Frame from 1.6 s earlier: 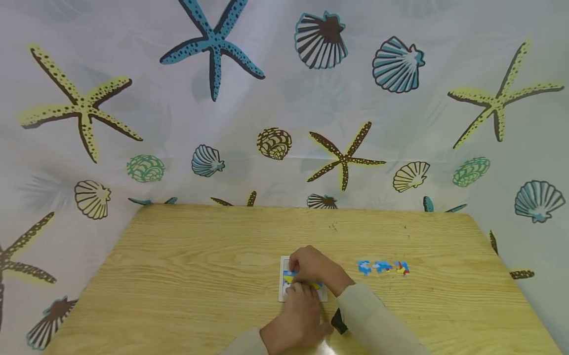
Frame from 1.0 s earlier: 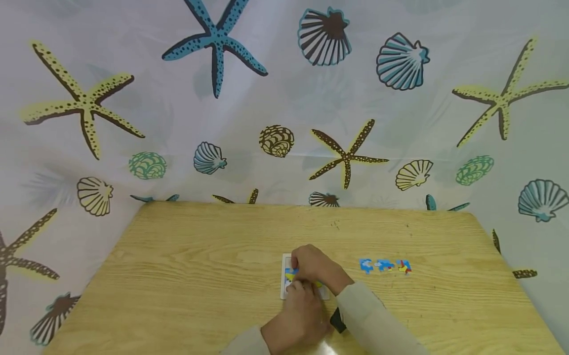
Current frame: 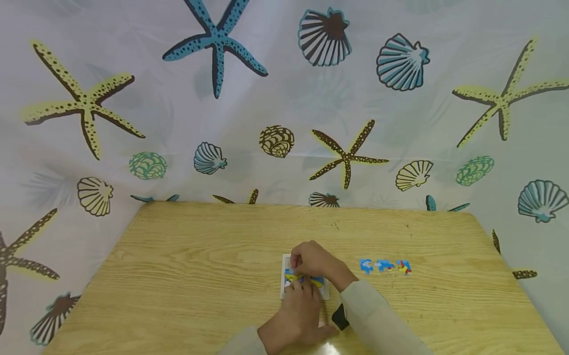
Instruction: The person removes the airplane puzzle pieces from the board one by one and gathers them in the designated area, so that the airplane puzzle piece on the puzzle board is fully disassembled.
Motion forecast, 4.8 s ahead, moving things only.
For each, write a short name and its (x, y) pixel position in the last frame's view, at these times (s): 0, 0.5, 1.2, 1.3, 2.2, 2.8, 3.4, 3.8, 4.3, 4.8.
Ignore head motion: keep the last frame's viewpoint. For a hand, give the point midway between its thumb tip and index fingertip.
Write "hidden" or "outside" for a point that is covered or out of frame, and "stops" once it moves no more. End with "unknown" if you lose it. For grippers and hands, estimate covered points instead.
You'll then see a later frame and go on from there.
blue and yellow puzzle piece: (292, 275) (300, 273) (337, 269) (342, 269) (370, 282) stops
right hand: (279, 261) (285, 258) (320, 253) (325, 254) (349, 266) (350, 268) (348, 263) (335, 259) (309, 254) (290, 261)

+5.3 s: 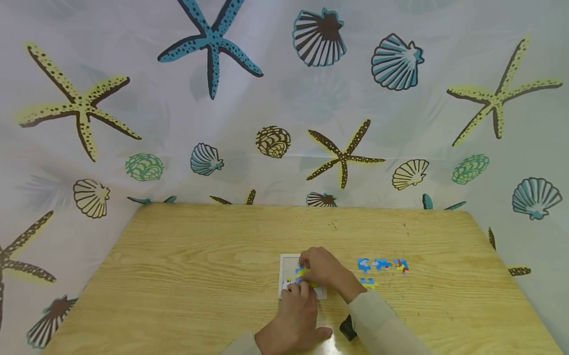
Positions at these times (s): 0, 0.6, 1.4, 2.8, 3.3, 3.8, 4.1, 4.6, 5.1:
mostly yellow puzzle piece: (302, 272) (302, 273) (304, 275) (338, 266) (355, 266) (374, 272) (387, 280) (389, 284) (388, 285)
right hand: (284, 262) (285, 262) (288, 255) (321, 250) (336, 250) (353, 254) (362, 261) (364, 265) (362, 265)

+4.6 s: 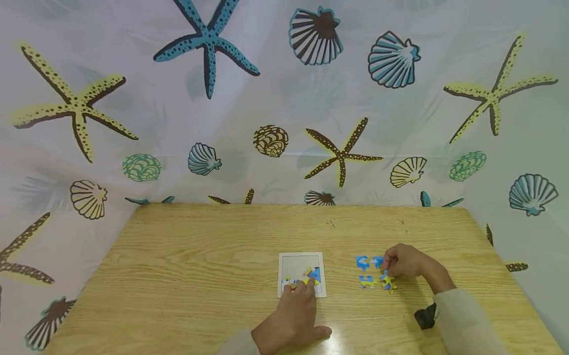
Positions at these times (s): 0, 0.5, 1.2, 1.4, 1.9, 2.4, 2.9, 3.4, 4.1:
right hand: (362, 263) (360, 264) (359, 263) (354, 259) (324, 254) (300, 261) (294, 266) (296, 265) (296, 260)

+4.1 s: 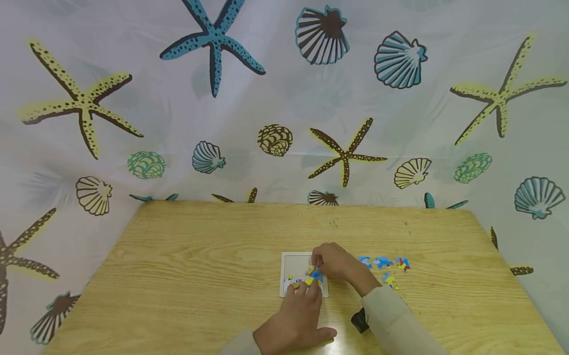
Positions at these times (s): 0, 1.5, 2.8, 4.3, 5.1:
mostly blue puzzle piece with yellow edge: (316, 275) (362, 267) (410, 283) stops
right hand: (298, 259) (339, 251) (382, 266) (383, 265) (339, 255)

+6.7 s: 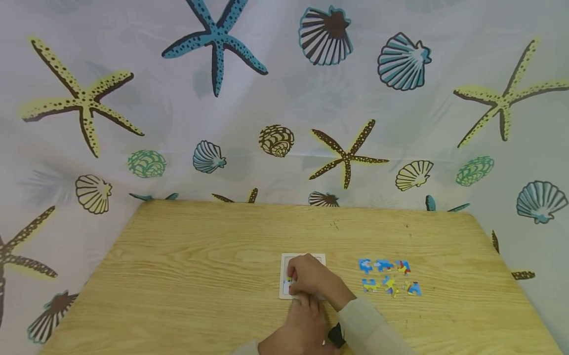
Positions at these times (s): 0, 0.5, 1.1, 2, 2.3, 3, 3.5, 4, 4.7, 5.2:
white puzzle corner piece with red curve: (288, 286) (288, 285) (291, 283) (318, 273) (334, 277) (366, 289) (374, 301) (377, 307) stops
right hand: (274, 273) (274, 272) (276, 267) (302, 254) (315, 257) (342, 267) (349, 276) (351, 284) (351, 278) (342, 270)

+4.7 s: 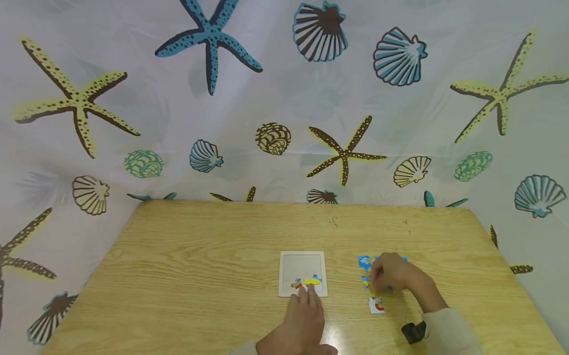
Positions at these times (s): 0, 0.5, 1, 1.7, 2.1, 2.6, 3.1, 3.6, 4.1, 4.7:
white puzzle piece with yellow and red stripes: (300, 284) (300, 284) (300, 284) (299, 285) (300, 285) (299, 285) (299, 284) (299, 284) (316, 278) (355, 280)
right hand: (350, 275) (341, 268) (317, 266) (288, 272) (288, 274) (288, 274) (287, 272) (287, 267) (303, 261) (335, 261)

